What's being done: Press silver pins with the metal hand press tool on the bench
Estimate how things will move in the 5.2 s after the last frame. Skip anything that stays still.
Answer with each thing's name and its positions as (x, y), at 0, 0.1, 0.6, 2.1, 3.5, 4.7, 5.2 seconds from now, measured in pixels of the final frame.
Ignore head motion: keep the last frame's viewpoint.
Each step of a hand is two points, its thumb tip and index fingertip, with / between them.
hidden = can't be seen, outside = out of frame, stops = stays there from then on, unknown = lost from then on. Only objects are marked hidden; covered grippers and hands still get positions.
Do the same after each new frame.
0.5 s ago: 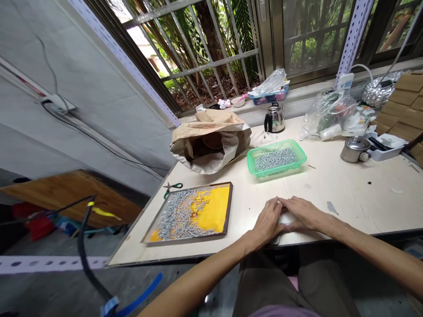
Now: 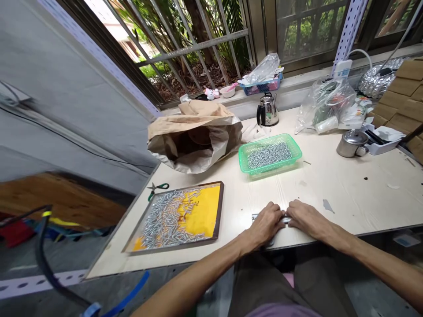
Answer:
metal hand press tool: (281, 219) (282, 219) (265, 225) (265, 225) (267, 228) (278, 221) (280, 218)
silver pin: hidden hidden hidden (218, 224) (258, 240) hidden hidden
left hand: (285, 223)/(284, 219) (285, 221)/(283, 222) (302, 248)/(299, 227) (217, 227)/(219, 224) (264, 240)/(255, 243) (280, 232)/(278, 208) (282, 221)/(278, 218)
right hand: (289, 221)/(288, 219) (288, 220)/(289, 222) (287, 198)/(287, 200) (280, 225)/(282, 224) (290, 228)/(286, 234) (291, 230)/(279, 206) (286, 215)/(287, 216)

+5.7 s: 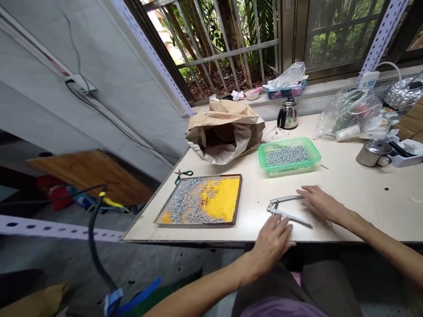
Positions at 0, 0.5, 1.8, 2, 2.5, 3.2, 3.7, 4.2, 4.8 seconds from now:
metal hand press tool: (284, 210) (277, 216) (277, 209) (277, 209) (277, 209) (274, 211) (282, 214) (281, 214) (280, 219)
silver pin: hidden hidden (217, 195) (215, 195) (211, 197) (230, 204) (268, 218) (272, 219) (272, 228)
left hand: (294, 241)/(294, 225) (323, 255)/(314, 221) (215, 189)/(218, 194) (214, 195)/(218, 197) (219, 196)/(217, 201) (226, 209)/(231, 207) (270, 216)/(267, 218) (276, 220)/(270, 223) (277, 230)/(270, 232)
right hand: (303, 201)/(295, 192) (278, 204)/(273, 203) (237, 190)/(232, 192) (217, 192)/(214, 196) (212, 194)/(213, 198) (268, 205)/(266, 207) (304, 216)/(302, 225) (310, 218)/(303, 226) (300, 227)/(292, 203)

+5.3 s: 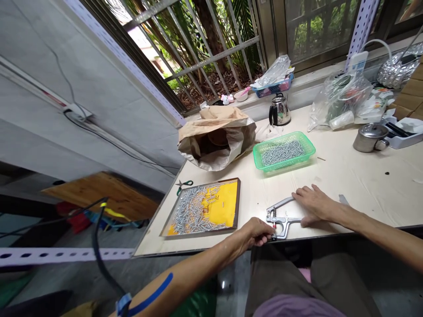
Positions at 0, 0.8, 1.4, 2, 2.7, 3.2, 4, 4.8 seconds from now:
metal hand press tool: (282, 219) (293, 212) (278, 213) (276, 207) (279, 210) (278, 213) (278, 217) (289, 211)
silver pin: hidden hidden hidden hidden (248, 203) (270, 220) (272, 228) hidden
left hand: (279, 233)/(271, 234) (296, 218)/(292, 210) (311, 231)/(309, 212) (238, 213)/(243, 215) (246, 205)/(249, 208) (269, 219)/(270, 224) (275, 225)/(268, 233) (292, 218)/(290, 201)
right hand: (304, 224)/(292, 197) (304, 214)/(300, 210) (296, 188)/(295, 189) (264, 216)/(267, 223) (295, 216)/(292, 219) (302, 215)/(295, 221) (294, 221)/(281, 191) (301, 216)/(293, 202)

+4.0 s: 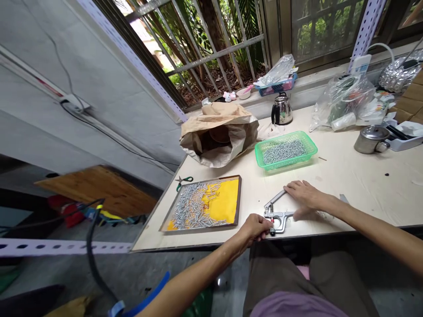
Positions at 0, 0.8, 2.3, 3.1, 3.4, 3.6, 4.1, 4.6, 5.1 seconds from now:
metal hand press tool: (279, 215) (290, 209) (270, 212) (273, 212) (274, 216) (275, 217) stops
silver pin: hidden hidden hidden hidden (260, 217) (266, 224) (268, 228) (269, 228) hidden
left hand: (276, 223)/(269, 231) (293, 216)/(291, 199) (243, 210)/(244, 209) (229, 199)/(234, 202) (260, 216)/(259, 219) (271, 221)/(267, 226) (270, 228)/(266, 233) (275, 230)/(266, 232) (271, 223)/(266, 225)
right hand: (295, 219)/(282, 189) (301, 214)/(294, 200) (257, 203)/(256, 208) (291, 212)/(291, 218) (298, 215)/(293, 224) (300, 216)/(292, 224) (295, 218)/(293, 226) (298, 225)/(284, 194) (297, 219)/(283, 199)

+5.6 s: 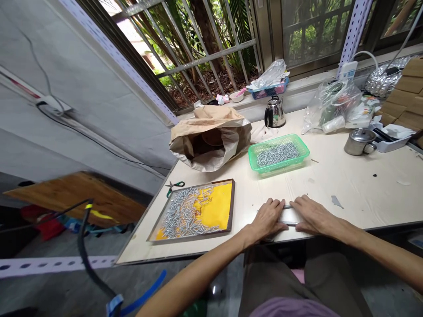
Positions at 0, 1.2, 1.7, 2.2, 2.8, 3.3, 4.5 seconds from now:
metal hand press tool: (286, 217) (268, 220) (262, 223) (261, 221) (266, 225) (268, 224) (285, 215)
left hand: (288, 228)/(286, 207) (309, 250)/(303, 224) (217, 206)/(223, 206) (209, 203)/(212, 205) (261, 231)/(260, 236) (262, 233)/(257, 238) (288, 225)/(284, 212)
right hand: (297, 225)/(290, 208) (262, 223)/(264, 229) (260, 176)/(258, 176) (279, 220)/(280, 223) (286, 221)/(287, 231) (285, 228)/(278, 208) (294, 220)/(289, 209)

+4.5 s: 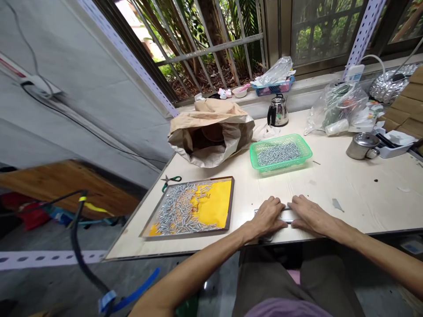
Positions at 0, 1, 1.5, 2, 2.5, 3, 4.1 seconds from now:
metal hand press tool: (286, 216) (263, 227) (266, 222) (266, 222) (270, 222) stops
silver pin: hidden hidden hidden hidden (258, 224) (261, 232) (261, 233)
left hand: (287, 226)/(284, 212) (314, 256)/(304, 224) (198, 202)/(204, 204) (189, 198)/(196, 199) (257, 225)/(257, 227) (261, 230)/(260, 234) (262, 232)/(260, 237)
right hand: (294, 221)/(290, 210) (266, 211)/(264, 215) (250, 201)/(247, 201) (286, 212)/(280, 205) (296, 236)/(290, 231) (288, 220)/(289, 229) (286, 227)/(279, 199)

